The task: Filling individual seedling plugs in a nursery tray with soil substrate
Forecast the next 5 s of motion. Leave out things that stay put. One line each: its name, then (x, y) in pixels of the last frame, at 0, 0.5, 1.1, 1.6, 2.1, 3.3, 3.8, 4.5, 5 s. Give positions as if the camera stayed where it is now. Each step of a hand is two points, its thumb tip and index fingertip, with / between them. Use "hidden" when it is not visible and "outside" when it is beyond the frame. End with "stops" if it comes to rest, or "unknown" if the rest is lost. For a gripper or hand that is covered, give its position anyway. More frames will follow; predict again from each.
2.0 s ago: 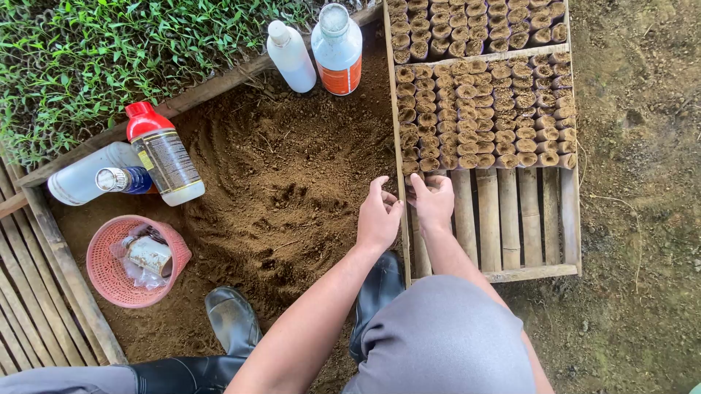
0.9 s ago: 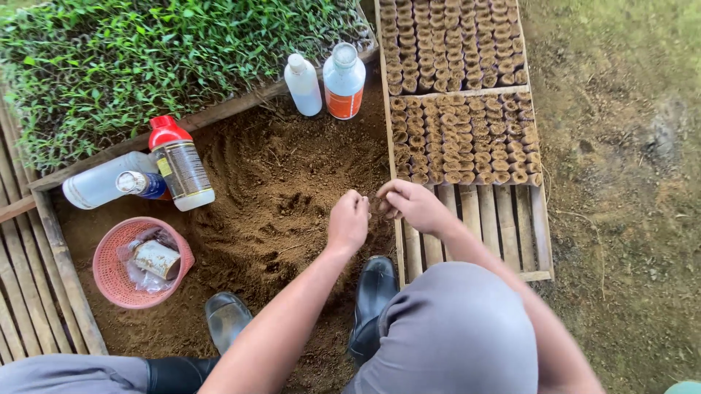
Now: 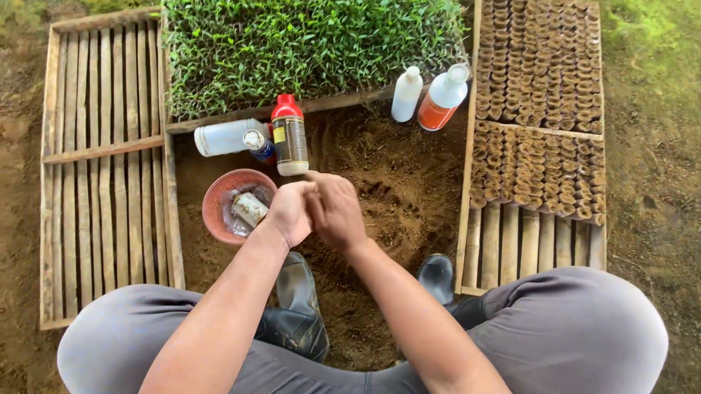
small translucent plastic seedling bag: hidden hidden hidden hidden hidden (273, 196) (310, 206) (369, 210) (366, 198)
left hand: (322, 178)/(335, 177) (309, 172)/(325, 187) (232, 216)/(235, 216) (229, 213)/(235, 219) (232, 215)/(237, 221) (271, 202)/(269, 186) (314, 208)/(315, 198) (367, 220)/(367, 211) (363, 198)/(368, 193)
right hand: (308, 193)/(305, 176) (317, 200)/(317, 184) (266, 231)/(260, 227) (260, 239)/(256, 232) (253, 229)/(251, 225) (272, 202)/(276, 191) (315, 214)/(320, 209) (371, 218)/(369, 216) (368, 202)/(364, 198)

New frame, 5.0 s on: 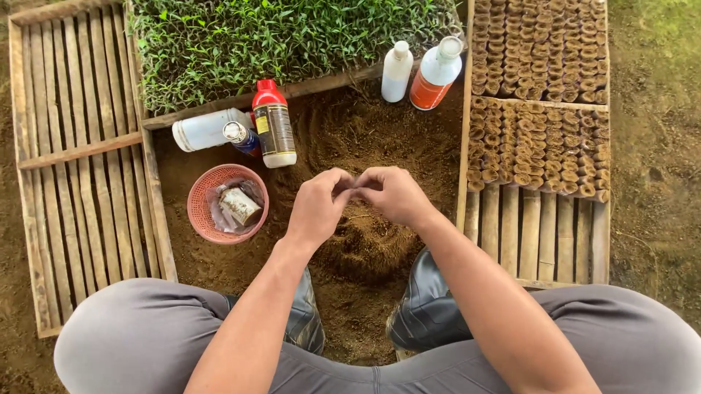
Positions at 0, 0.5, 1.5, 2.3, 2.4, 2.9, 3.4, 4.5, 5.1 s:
small translucent plastic seedling bag: (354, 190) (341, 174) (342, 177) (341, 178) (342, 178) (349, 178) (346, 183) (353, 206) (352, 210)
thin dry twig: hidden hidden (350, 210) (350, 210) (350, 210) (350, 210) hidden (383, 191) (368, 127)
left hand: (352, 192)/(356, 186) (337, 181)/(337, 163) (337, 179)/(340, 165) (340, 181)/(343, 170) (339, 180)/(343, 170) (345, 181)/(343, 181) (342, 195)/(346, 189) (348, 215)/(349, 208) (350, 219)/(347, 210)
right hand: (357, 195)/(353, 191) (345, 183)/(343, 179) (341, 185)/(343, 185) (343, 185)/(343, 183) (341, 186)/(342, 183) (344, 187)/(338, 177) (361, 221)/(362, 214) (380, 197)/(381, 194) (366, 136)/(373, 126)

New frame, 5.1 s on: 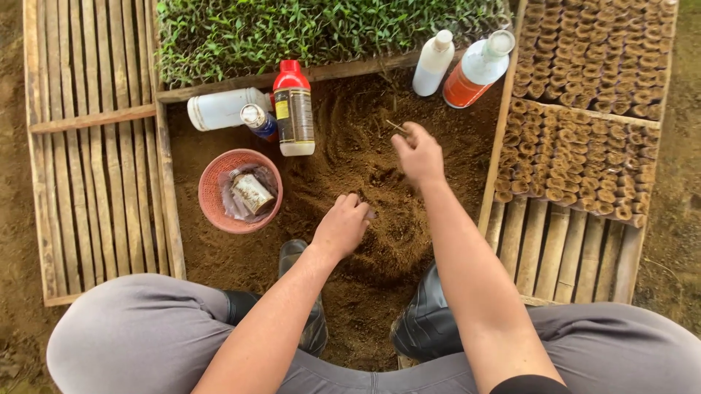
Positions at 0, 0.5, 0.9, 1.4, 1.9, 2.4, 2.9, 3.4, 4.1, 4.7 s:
small translucent plastic seedling bag: (370, 214) (355, 220) (352, 227) (361, 225) (359, 230) (365, 225) (367, 222) (366, 218) (362, 222) (370, 215)
left hand: (367, 224)/(365, 214) (350, 222)/(347, 220) (350, 231)/(347, 230) (359, 231)/(354, 227) (361, 235)/(354, 226) (359, 227)/(357, 224) (359, 229)/(360, 221) (361, 242)/(364, 226) (360, 232)/(366, 221) (361, 230)/(371, 228)
right hand: (393, 138)/(402, 127) (366, 235)/(372, 215) (371, 231)/(365, 208) (384, 217)/(375, 209) (382, 222)/(375, 219) (374, 232)/(371, 218) (367, 236)/(373, 221) (379, 223)/(368, 216) (364, 246)/(371, 226) (377, 213)/(361, 207)

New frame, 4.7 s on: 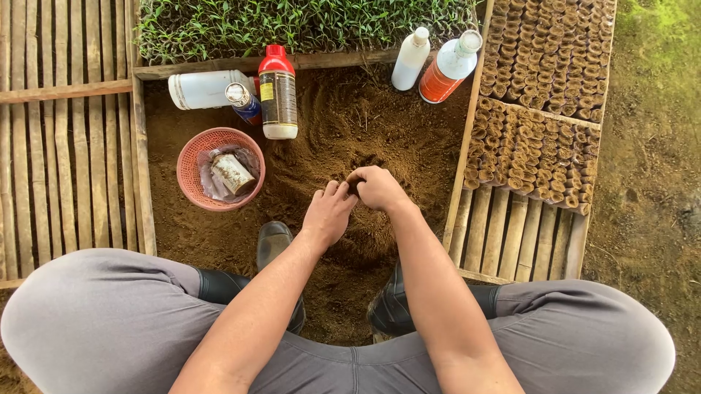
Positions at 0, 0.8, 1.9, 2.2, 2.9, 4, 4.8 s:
small translucent plastic seedling bag: (354, 190) (347, 202) (356, 197) (358, 196) (339, 190) (346, 193) (334, 191)
left hand: (345, 204)/(354, 204) (337, 200)/(344, 194) (349, 214)/(355, 210) (344, 188)/(354, 195) (313, 159)/(347, 172) (333, 163)/(360, 176) (331, 186)/(337, 174)
right hand: (361, 187)/(346, 182) (358, 217)/(352, 216) (356, 197)/(342, 193) (353, 191)/(343, 185) (340, 183)/(341, 180) (348, 192)/(353, 184) (347, 209)/(351, 208)

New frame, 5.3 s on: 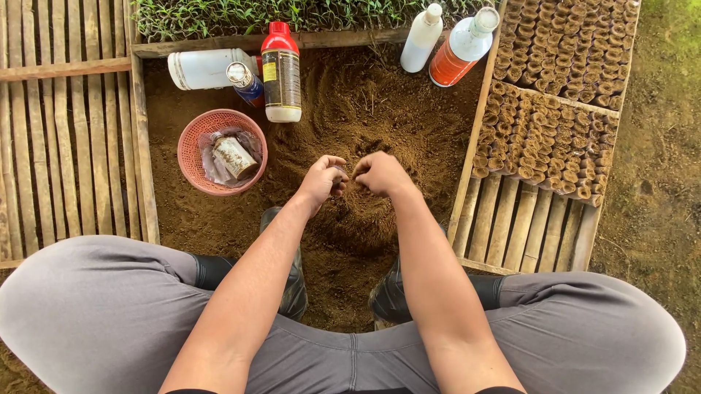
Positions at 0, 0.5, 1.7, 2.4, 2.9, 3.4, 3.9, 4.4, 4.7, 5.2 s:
left hand: (343, 176)/(344, 162) (332, 147)/(352, 171) (323, 144)/(350, 166) (330, 147)/(357, 170) (348, 151)/(355, 162) (337, 165)/(341, 156) (341, 175)/(345, 160) (323, 144)/(346, 167) (323, 143)/(350, 164) (327, 147)/(355, 164)
right hand: (357, 181)/(351, 176) (350, 178)/(336, 180) (345, 170)/(343, 165) (345, 174)/(349, 169) (345, 168)/(350, 161) (337, 207)/(348, 190) (358, 183)/(354, 174) (342, 175)/(331, 172) (347, 177)/(336, 176) (349, 174)/(334, 173)

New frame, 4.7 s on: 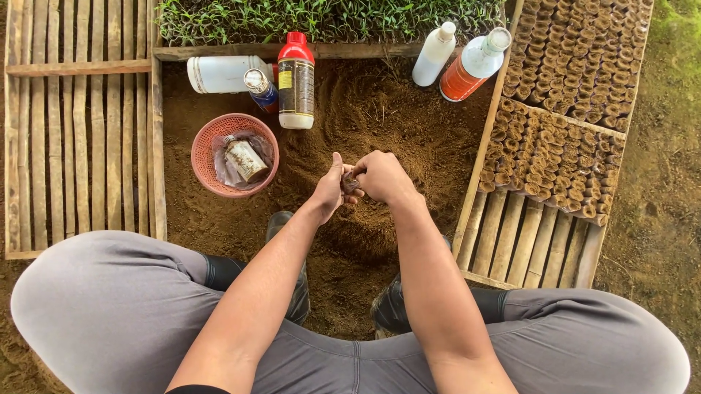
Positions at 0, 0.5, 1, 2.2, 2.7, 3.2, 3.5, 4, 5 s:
small translucent plastic seedling bag: (349, 183) (353, 186) (351, 184) (353, 183) (353, 186) (353, 186) (353, 185) (357, 185) (364, 182)
left hand: (335, 151)/(360, 172) (339, 154)/(365, 172) (339, 155)/(365, 173) (342, 154)/(367, 176) (344, 154)/(367, 177) (343, 155)/(365, 176) (342, 153)/(364, 176) (349, 155)/(372, 174) (375, 201)/(373, 170)
right hand: (358, 185)/(348, 183) (360, 182)/(345, 181) (366, 186)/(348, 187) (370, 184)/(351, 190) (376, 184)/(354, 191) (373, 176)/(356, 183) (365, 174)/(357, 172) (359, 184)/(367, 175) (358, 187)/(370, 174)

